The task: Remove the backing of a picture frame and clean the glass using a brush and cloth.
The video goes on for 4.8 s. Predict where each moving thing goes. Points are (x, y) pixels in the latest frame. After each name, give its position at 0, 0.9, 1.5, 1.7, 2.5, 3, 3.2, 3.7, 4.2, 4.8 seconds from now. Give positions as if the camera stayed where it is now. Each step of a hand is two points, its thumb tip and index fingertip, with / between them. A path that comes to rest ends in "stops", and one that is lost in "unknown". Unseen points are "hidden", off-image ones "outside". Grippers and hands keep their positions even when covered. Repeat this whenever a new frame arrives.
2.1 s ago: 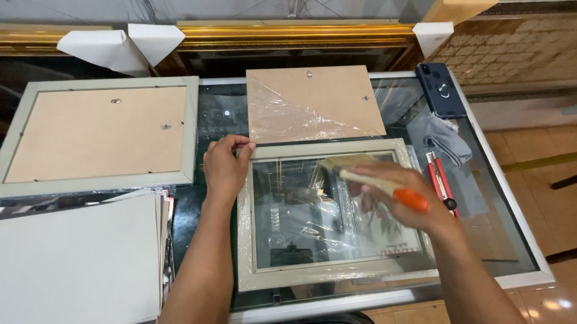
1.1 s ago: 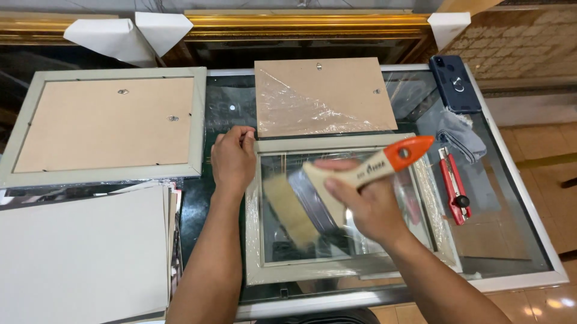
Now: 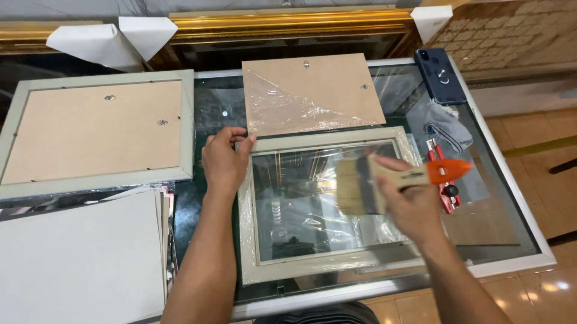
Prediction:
wide paintbrush with orange-tipped handle: (392, 182) (466, 198) (402, 140) (423, 137) (359, 248) (320, 273) (287, 190) (318, 189) (318, 167) (297, 163)
left hand: (251, 140)/(243, 135) (250, 138)/(242, 135) (254, 141)/(243, 137) (250, 141)/(241, 136) (249, 140)/(240, 136) (250, 139)/(243, 137) (238, 132)/(241, 135) (268, 137)/(281, 127) (325, 160)/(316, 154) (300, 162)/(302, 156)
right hand: (380, 182)/(376, 163) (448, 196)/(444, 178) (385, 144)/(388, 124) (414, 145)/(407, 126) (367, 253)/(346, 243) (314, 276)/(292, 269) (298, 203)/(268, 190) (318, 196)/(308, 173) (400, 121)/(395, 108) (391, 137)/(380, 119)

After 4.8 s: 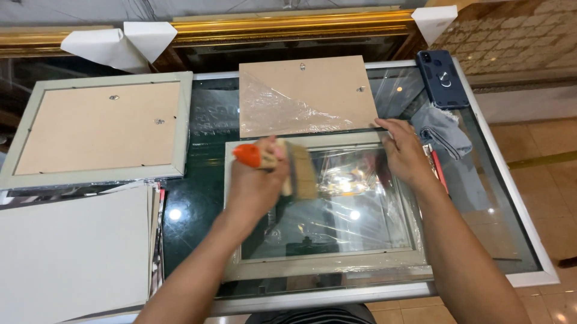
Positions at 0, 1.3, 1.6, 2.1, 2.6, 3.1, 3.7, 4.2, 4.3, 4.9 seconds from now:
wide paintbrush with orange-tipped handle: (279, 166) (323, 196) (331, 219) (271, 195) (252, 222) (294, 213) (338, 257) (390, 211) (404, 260) (275, 159)
left hand: (283, 165)/(285, 159) (337, 194)/(328, 192) (336, 221)/(330, 218) (278, 201)/(268, 185) (241, 137)/(239, 136) (254, 152)/(243, 144) (255, 150)/(239, 140) (254, 149)/(238, 139) (254, 149)/(238, 140) (236, 143)/(236, 137)
right hand: (386, 142)/(375, 124) (383, 143)/(373, 133) (387, 143)/(376, 133) (295, 213)/(294, 195) (258, 238)/(242, 217) (297, 222)/(283, 211) (342, 265)/(319, 248) (385, 222)/(368, 208) (403, 271)/(378, 249) (263, 164)/(266, 140)

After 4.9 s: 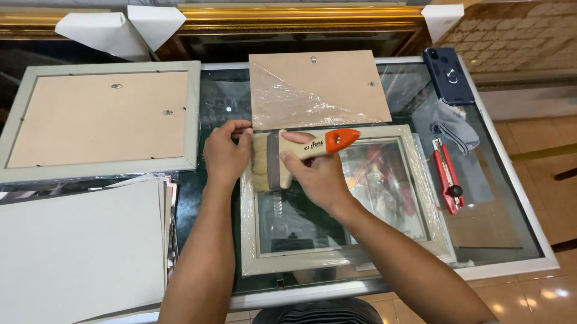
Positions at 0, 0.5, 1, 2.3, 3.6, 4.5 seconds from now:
wide paintbrush with orange-tipped handle: (298, 153) (451, 150) (414, 186) (281, 200) (432, 224) (384, 193)
left hand: (249, 136)/(249, 130) (254, 138)/(251, 131) (257, 138)/(250, 130) (252, 133)/(248, 129) (270, 145)/(249, 127) (273, 146)/(251, 130)
right hand: (285, 158)/(288, 133) (426, 155)/(426, 132) (403, 189)/(401, 164) (283, 210)/(269, 196) (431, 235)/(414, 213) (372, 191)/(370, 176)

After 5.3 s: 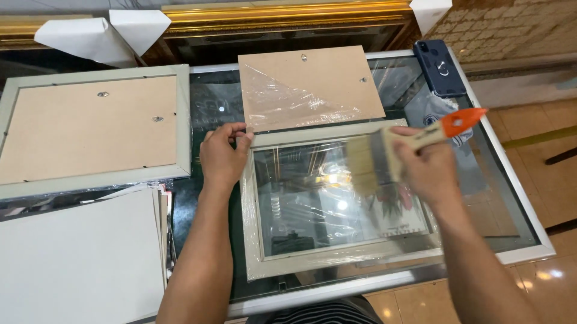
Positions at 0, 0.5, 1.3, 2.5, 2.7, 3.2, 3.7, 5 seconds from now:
wide paintbrush with orange-tipped handle: (404, 148) (271, 148) (262, 168) (439, 147) (383, 146) (412, 170) (282, 195) (411, 184)
right hand: (392, 146)/(389, 134) (265, 154)/(265, 153) (267, 170)/(264, 152) (424, 148)/(423, 135) (371, 151)/(382, 151) (404, 168)/(398, 154) (283, 202)/(276, 180) (406, 183)/(406, 187)

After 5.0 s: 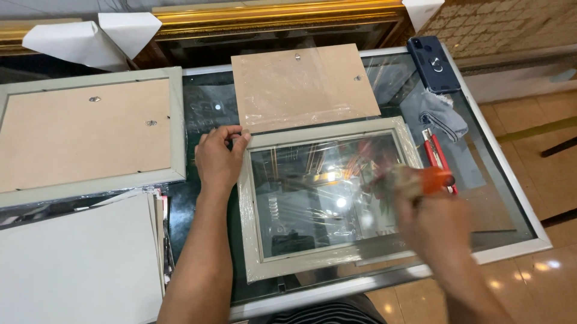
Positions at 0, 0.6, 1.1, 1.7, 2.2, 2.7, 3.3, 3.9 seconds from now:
wide paintbrush with orange-tipped handle: (406, 183) (437, 170) (281, 175) (284, 167) (430, 131) (262, 131) (295, 164) (512, 162)
right hand: (401, 183)/(402, 186) (421, 167)/(418, 154) (277, 181)/(274, 174) (285, 174)/(286, 157) (409, 133)/(420, 141) (255, 134)/(259, 128) (288, 172)/(280, 153) (506, 152)/(517, 166)

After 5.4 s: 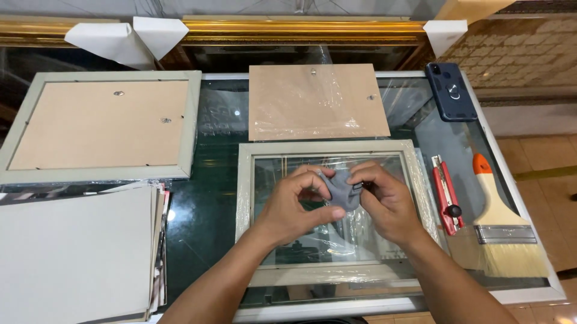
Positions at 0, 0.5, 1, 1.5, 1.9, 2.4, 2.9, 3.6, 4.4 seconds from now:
gray cleaning cloth: (341, 189) (339, 181) (378, 166) (350, 165) (251, 193) (410, 223) (258, 211) (393, 168) (284, 165)
left hand: (340, 208)/(328, 201) (332, 196)/(321, 192) (271, 162)/(272, 149) (247, 148)/(248, 143) (250, 148)/(248, 141) (259, 150)/(251, 143) (250, 144)/(251, 144) stops
right hand: (359, 196)/(349, 184) (348, 197)/(346, 163) (382, 172)/(382, 155) (348, 172)/(348, 164) (266, 198)/(259, 189) (422, 232)/(410, 217) (273, 218)/(269, 207) (397, 176)/(394, 160) (297, 172)/(298, 161)

